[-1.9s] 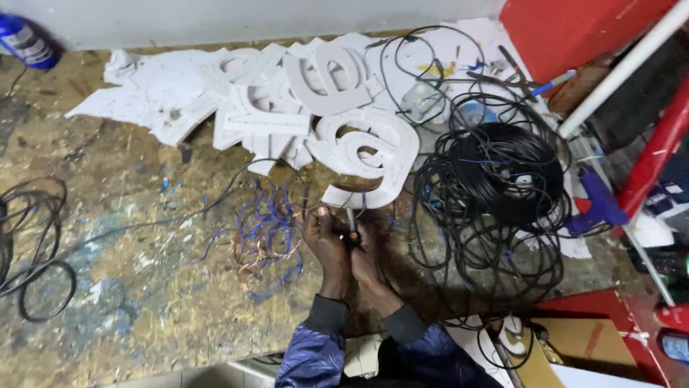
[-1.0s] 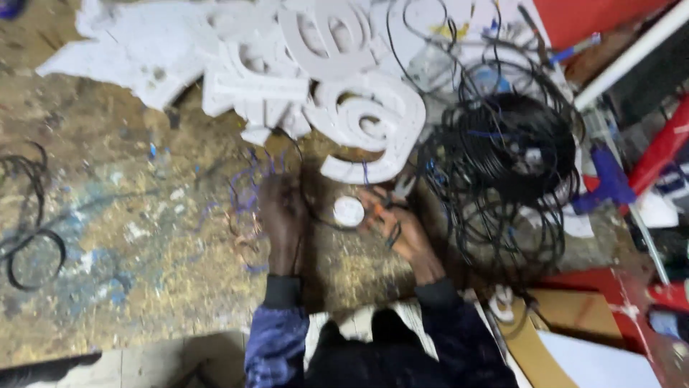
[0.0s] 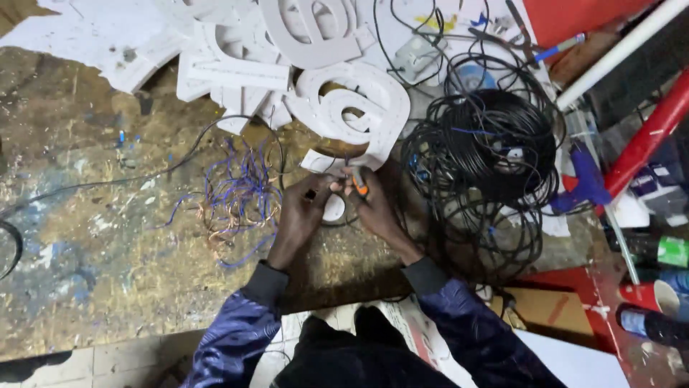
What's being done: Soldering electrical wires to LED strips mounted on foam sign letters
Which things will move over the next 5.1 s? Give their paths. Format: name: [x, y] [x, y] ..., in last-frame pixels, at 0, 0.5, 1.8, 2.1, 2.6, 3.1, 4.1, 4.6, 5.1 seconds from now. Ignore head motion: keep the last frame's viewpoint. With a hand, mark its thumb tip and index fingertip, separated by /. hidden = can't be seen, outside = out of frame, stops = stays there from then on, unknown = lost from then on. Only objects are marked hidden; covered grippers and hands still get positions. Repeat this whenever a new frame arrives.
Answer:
pliers with orange and black handles: [358, 181] [341, 197] [357, 206] [366, 194] [355, 191] [348, 198] [349, 191] [355, 191] [356, 190]
short brown wire piece: [332, 181] [327, 196] [334, 210] hidden hidden hidden [316, 187] [322, 189] hidden
left hand: [339, 180]/[338, 177] [328, 200]/[334, 192] [341, 209]/[346, 200] [350, 186]/[354, 186] [332, 172]/[344, 176] [304, 161]/[314, 163] [312, 182]/[316, 193] [319, 189]/[323, 195] [326, 180]/[329, 175]
right hand: [342, 188]/[341, 169] [337, 195]/[332, 184] [359, 199]/[363, 194] [361, 202]/[361, 164] [342, 211]/[349, 194] [339, 186]/[345, 185] [338, 206]/[332, 186] [346, 206]/[339, 185] [336, 202]/[341, 189]

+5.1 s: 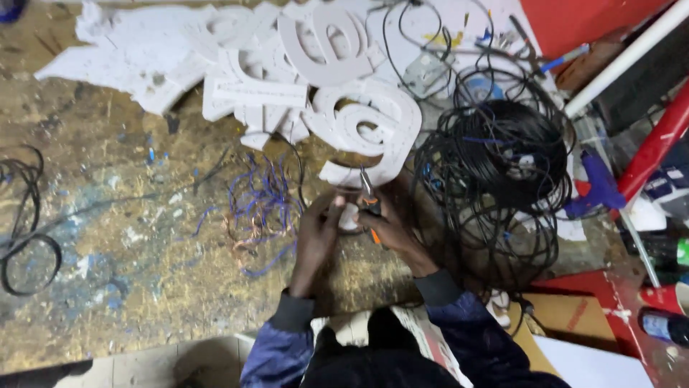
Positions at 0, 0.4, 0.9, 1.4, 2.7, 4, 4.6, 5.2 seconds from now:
pliers with orange and black handles: [369, 204] [363, 236] [340, 214] [377, 218] [353, 207] [364, 205] [374, 211] [359, 211]
short brown wire piece: hidden hidden hidden [296, 171] [333, 194] [339, 178] [332, 187] [325, 208]
left hand: [342, 194]/[344, 190] [359, 193]/[366, 189] [313, 195]/[324, 194] [294, 177]/[304, 176] [338, 195]/[335, 199] [340, 178]/[346, 189] [333, 193]/[333, 196] [322, 216]/[329, 217]
right hand: [350, 216]/[354, 202] [354, 231]/[356, 224] [329, 225]/[331, 218] [370, 206]/[379, 199] [333, 216]/[331, 202] [359, 209]/[358, 190] [366, 202]/[354, 198] [349, 221]/[345, 217]

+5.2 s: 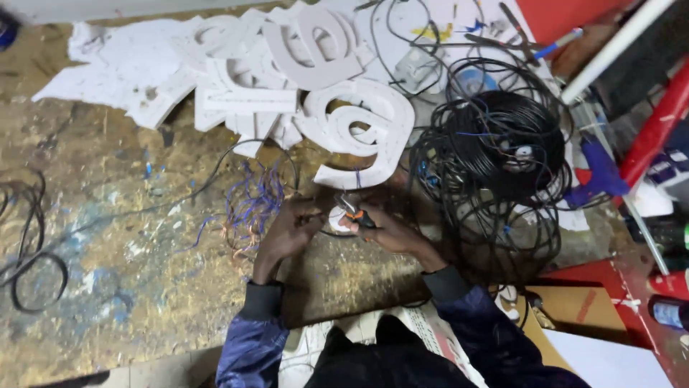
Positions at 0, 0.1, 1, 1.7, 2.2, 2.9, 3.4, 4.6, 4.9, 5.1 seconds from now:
pliers with orange and black handles: [356, 214] [353, 218] [354, 239] [367, 220] [390, 213] [392, 216] [379, 212] [370, 208] [379, 203] [386, 199]
short brown wire piece: [323, 213] [322, 217] hidden [281, 180] hidden hidden [346, 190] hidden hidden hidden
left hand: [320, 221]/[328, 223] [319, 225]/[325, 226] [319, 204]/[330, 200] [283, 179]/[292, 196] [310, 189]/[317, 186] [364, 194]/[355, 197] [344, 191]/[344, 195] [339, 179]/[343, 186] [367, 182]/[367, 185] [372, 179]/[371, 187]
right hand: [347, 225]/[343, 221] [343, 222]/[342, 222] [343, 252]/[336, 237] [357, 214]/[362, 213] [379, 203]/[380, 195] [382, 209]/[380, 207] [366, 205]/[363, 207] [354, 216]/[357, 200] [367, 220]/[368, 201] [376, 213]/[375, 188]

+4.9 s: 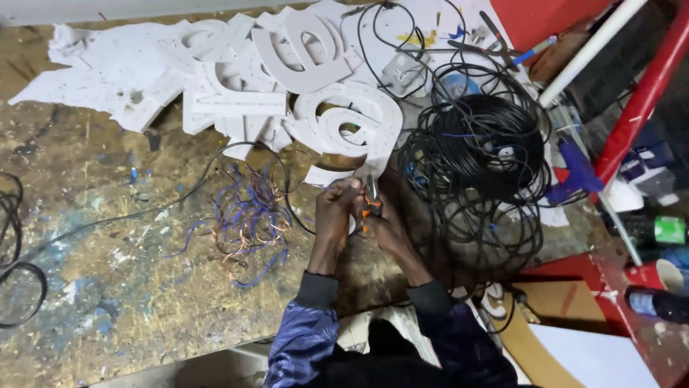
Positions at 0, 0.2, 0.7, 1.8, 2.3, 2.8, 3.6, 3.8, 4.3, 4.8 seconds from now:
pliers with orange and black handles: [370, 204] [377, 200] [367, 191] [377, 211] [372, 206] [369, 206] [378, 207] [363, 215] [329, 211] [354, 206]
short brown wire piece: hidden hidden [350, 177] hidden [333, 180] hidden hidden hidden [303, 200] [322, 176]
left hand: [359, 183]/[359, 186] [364, 180]/[363, 187] [362, 181]/[361, 189] [325, 165]/[323, 174] [331, 176]/[331, 176] [343, 206]/[340, 206] [315, 185]/[311, 180] [333, 196]/[337, 200] [302, 202]/[301, 210] [330, 183]/[339, 193]
right hand: [358, 220]/[359, 202] [367, 213]/[367, 189] [355, 198]/[352, 179] [367, 198]/[376, 195] [368, 193]/[350, 189] [356, 231]/[358, 201] [369, 223]/[367, 210] [347, 225]/[347, 217] [317, 234]/[316, 210] [349, 214]/[344, 201]

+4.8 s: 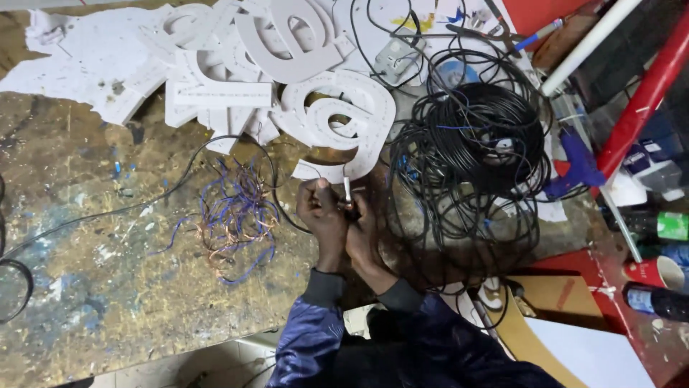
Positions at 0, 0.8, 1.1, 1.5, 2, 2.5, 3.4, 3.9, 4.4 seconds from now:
pliers with orange and black handles: [349, 202] [375, 211] [375, 205] [346, 202] [359, 201] [339, 197] [340, 216] [348, 208] [351, 198]
short brown wire piece: [314, 172] [308, 192] [307, 178] [313, 188] [337, 191] [316, 203] hidden hidden hidden
left hand: [321, 181]/[330, 191] [309, 196]/[309, 192] [304, 178]/[305, 177] [305, 184]/[303, 185] [336, 191]/[331, 188] [322, 207]/[327, 199] [327, 229]/[332, 221] [328, 210]/[321, 213] [329, 184]/[333, 179]
right hand: [344, 210]/[339, 196] [366, 197]/[369, 196] [360, 207]/[359, 195] [323, 201]/[327, 195] [336, 205]/[340, 206] [324, 199]/[324, 175] [336, 205]/[336, 195] [349, 209]/[349, 194] [337, 216]/[340, 201]

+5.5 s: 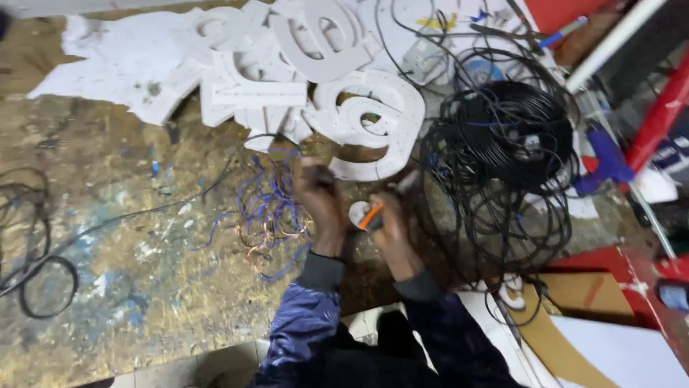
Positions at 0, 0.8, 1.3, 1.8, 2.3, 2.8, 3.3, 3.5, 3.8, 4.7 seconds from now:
pliers with orange and black handles: [382, 205] [402, 189] [411, 197] [388, 188] [386, 217] [334, 219] [369, 211] [389, 214] [386, 209] [381, 215]
short blue wire piece: [293, 154] [386, 165] [408, 198] [360, 184] [366, 181] [302, 194] [270, 153] [291, 157] [291, 157] hidden
left hand: [313, 162]/[322, 174] [374, 175]/[376, 196] [403, 194]/[392, 215] [345, 177]/[328, 186] [380, 185]/[379, 189] [300, 191]/[311, 196] [279, 160]/[289, 175] [285, 177]/[247, 158] [343, 183]/[342, 167] [319, 166]/[324, 160]
right hand: [372, 196]/[375, 199] [394, 208]/[386, 190] [405, 217]/[388, 201] [380, 204]/[374, 184] [369, 225]/[366, 212] [332, 239]/[322, 221] [357, 205]/[360, 208] [374, 212]/[378, 195] [375, 220]/[379, 189] [364, 211]/[367, 207]

